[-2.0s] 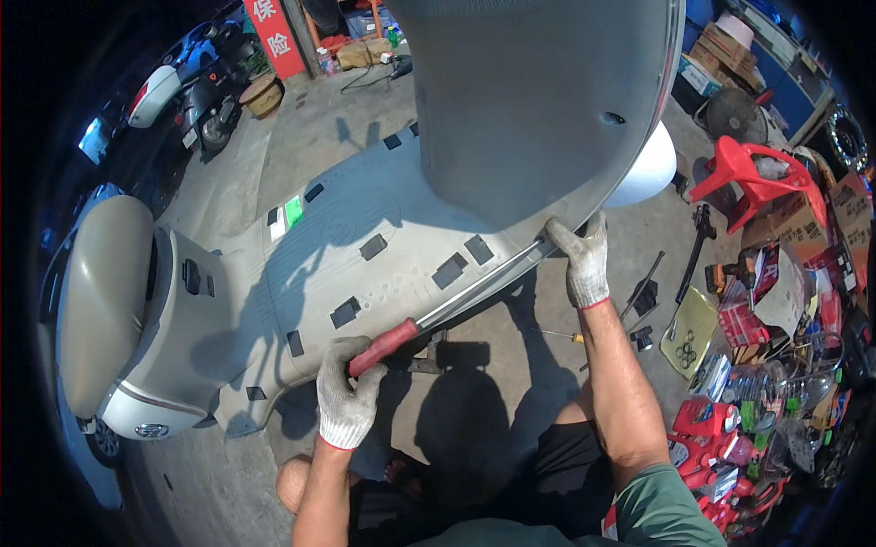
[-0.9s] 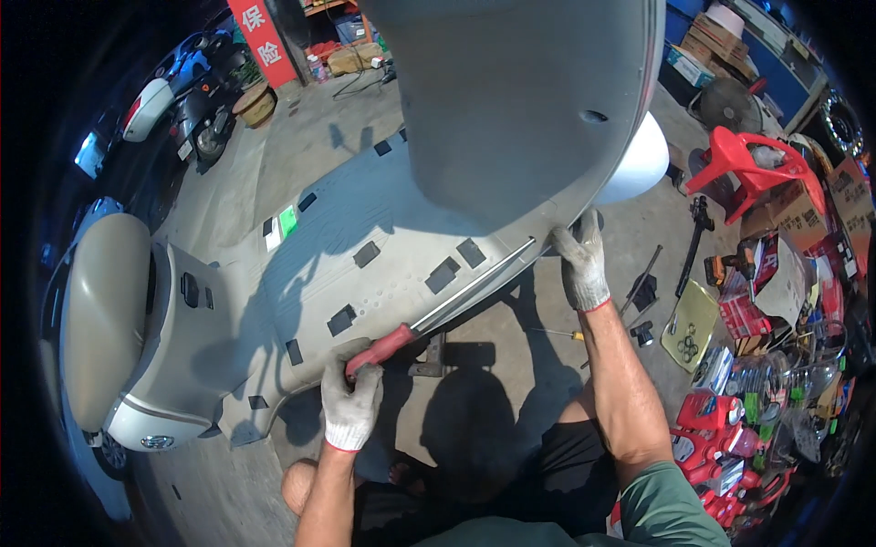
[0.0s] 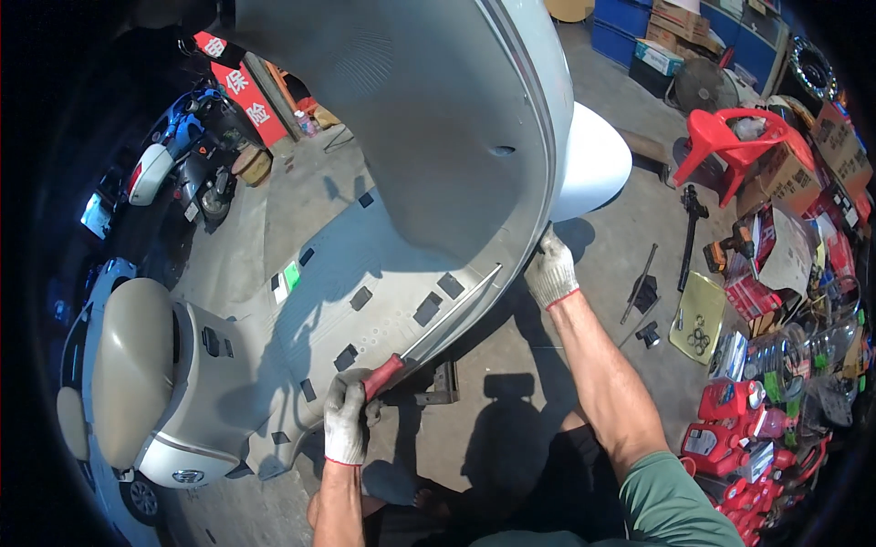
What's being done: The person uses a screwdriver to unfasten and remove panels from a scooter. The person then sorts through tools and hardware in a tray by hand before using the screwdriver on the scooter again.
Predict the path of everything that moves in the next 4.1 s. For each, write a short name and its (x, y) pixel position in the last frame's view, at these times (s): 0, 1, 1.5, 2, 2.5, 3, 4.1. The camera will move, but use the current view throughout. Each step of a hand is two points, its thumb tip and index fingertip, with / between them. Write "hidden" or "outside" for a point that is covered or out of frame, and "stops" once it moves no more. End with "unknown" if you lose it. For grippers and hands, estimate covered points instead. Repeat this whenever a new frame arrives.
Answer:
long screwdriver with red handle: (427, 336) (419, 334) (424, 330) (428, 343) (427, 332) (429, 338) (427, 366)
left hand: (356, 381)/(366, 377) (349, 382)/(356, 371) (349, 370)/(364, 367) (359, 382)/(380, 378) (364, 383)/(376, 373) (367, 381)/(387, 377) (451, 422)/(429, 410)
right hand: (539, 226)/(530, 208) (548, 210)/(528, 201) (550, 212)/(532, 203) (549, 212)/(532, 203) (546, 210)/(530, 206) (552, 210)/(531, 202) (529, 223)/(531, 216)

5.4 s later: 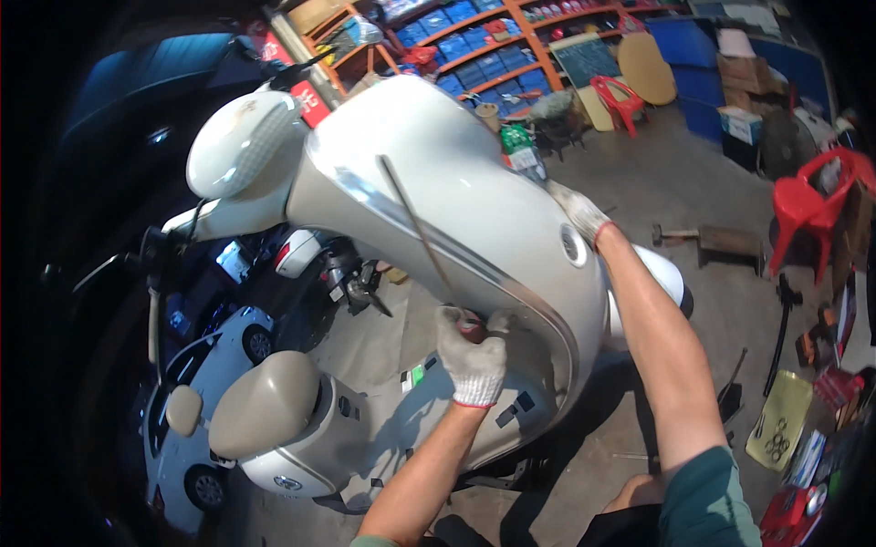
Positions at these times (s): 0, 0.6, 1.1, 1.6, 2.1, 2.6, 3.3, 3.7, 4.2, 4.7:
long screwdriver with red handle: (435, 263) (359, 192) (406, 175) (423, 228) (482, 343) (493, 355) (523, 367) (525, 381) (521, 379) (517, 379)
left hand: (499, 314)/(471, 320) (420, 253)/(387, 254) (437, 258)/(402, 256) (468, 287)/(454, 276) (498, 376)/(494, 370) (503, 408)/(505, 403) (526, 428)/(525, 419) (524, 436)/(523, 431) (522, 435)/(521, 426) (517, 430)/(517, 424)
right hand: (547, 184)/(537, 190) (498, 107)/(483, 127) (507, 97)/(495, 112) (363, 211)/(353, 123) (337, 147)/(342, 111) (339, 105)/(348, 103) (316, 135)/(342, 126) (319, 143)/(342, 133) (317, 121)/(332, 117) (395, 164)/(374, 104)

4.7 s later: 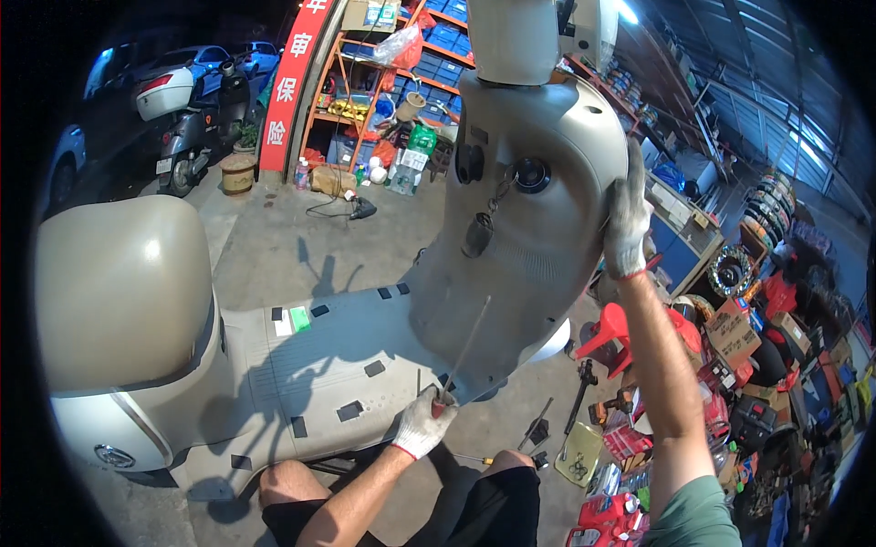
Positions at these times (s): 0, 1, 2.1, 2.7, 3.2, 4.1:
long screwdriver with red handle: (461, 358) (454, 360) (448, 373) (437, 377) (445, 418) (482, 431)
left hand: (454, 408)/(446, 402) (448, 409)/(440, 402) (442, 419)/(432, 413) (442, 418)/(434, 413) (440, 454)/(433, 445) (606, 150)/(617, 116)
right hand: (618, 180)/(637, 142) (564, 315)/(572, 296) (556, 242)/(618, 212) (558, 243)/(620, 212) (456, 436)/(453, 420) (476, 436)/(462, 445)

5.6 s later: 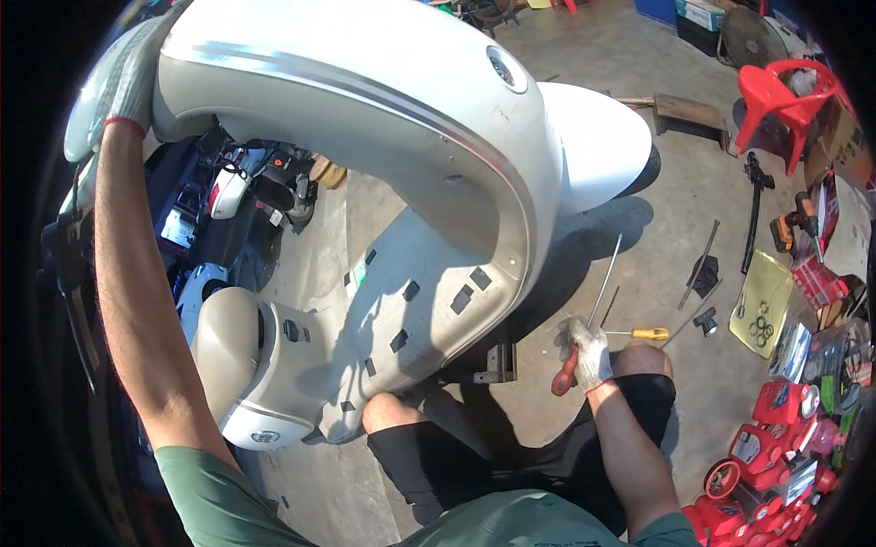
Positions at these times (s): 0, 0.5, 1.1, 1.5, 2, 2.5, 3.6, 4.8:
long screwdriver with red handle: (590, 320) (589, 318) (581, 236) (572, 248) (657, 467) outside hidden outside
left hand: (182, 12)/(188, 11) outside/(200, 1) (178, 10)/(204, 3) (184, 24)/(205, 10) (188, 58)/(203, 38) (189, 75)/(195, 61) (157, 117)/(154, 139) (233, 9)/(198, 35)
right hand: (574, 320)/(562, 327) (570, 321)/(561, 327) (566, 229)/(562, 223) (556, 244)/(548, 251) (630, 467)/(615, 454) outside (813, 174)/(811, 184) outside

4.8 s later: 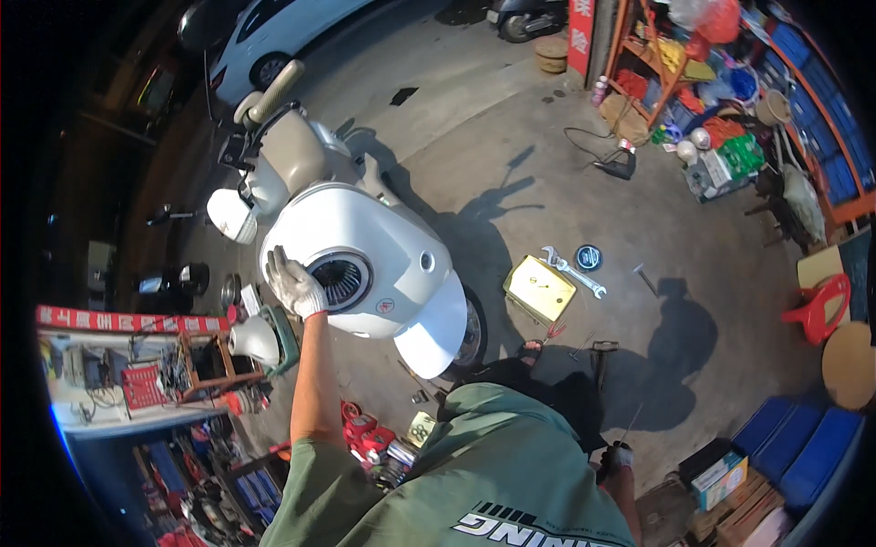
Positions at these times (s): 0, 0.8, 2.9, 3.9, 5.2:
long screwdriver with red handle: (620, 443) (730, 285) (424, 33) (281, 100) (226, 239)
left hand: (291, 261)/(279, 245) (400, 294)/(390, 299) (320, 99)/(321, 107) (241, 139)/(245, 142) (244, 183)/(251, 182)
right hand: (615, 449)/(614, 445) (724, 277)/(725, 284) (422, 45)/(420, 46) (281, 102)/(282, 101) (224, 235)/(227, 230)

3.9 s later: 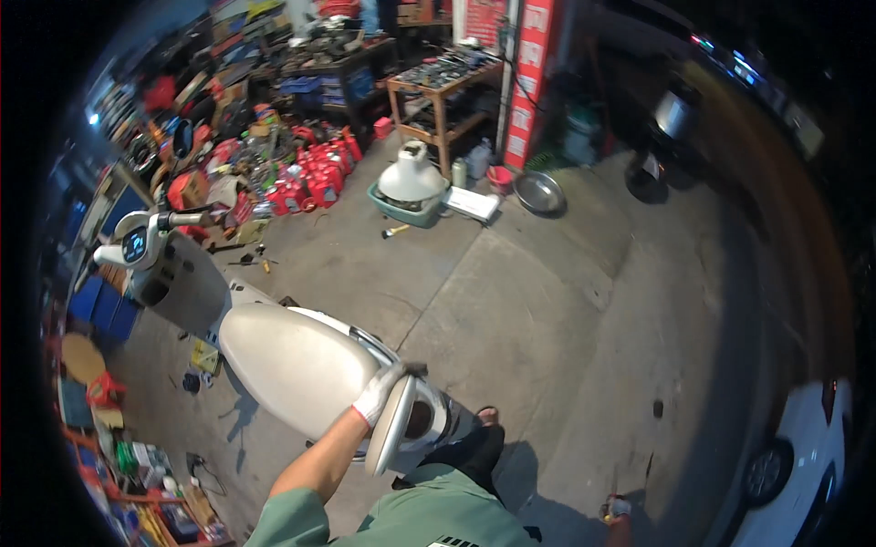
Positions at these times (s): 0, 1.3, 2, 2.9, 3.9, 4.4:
long screwdriver with red handle: (612, 498) (553, 233) (498, 178) (446, 158) (353, 169) (323, 165)
left hand: (405, 366)/(424, 371) (450, 306)/(451, 318) (327, 213)/(329, 221) (324, 173)/(324, 182) (367, 99)/(371, 100) (420, 77)/(430, 75)
right hand: (612, 493)/(608, 496) (558, 235)/(562, 244) (492, 177)/(498, 187) (443, 155)/(443, 163) (354, 166)/(347, 173) (324, 162)/(317, 165)

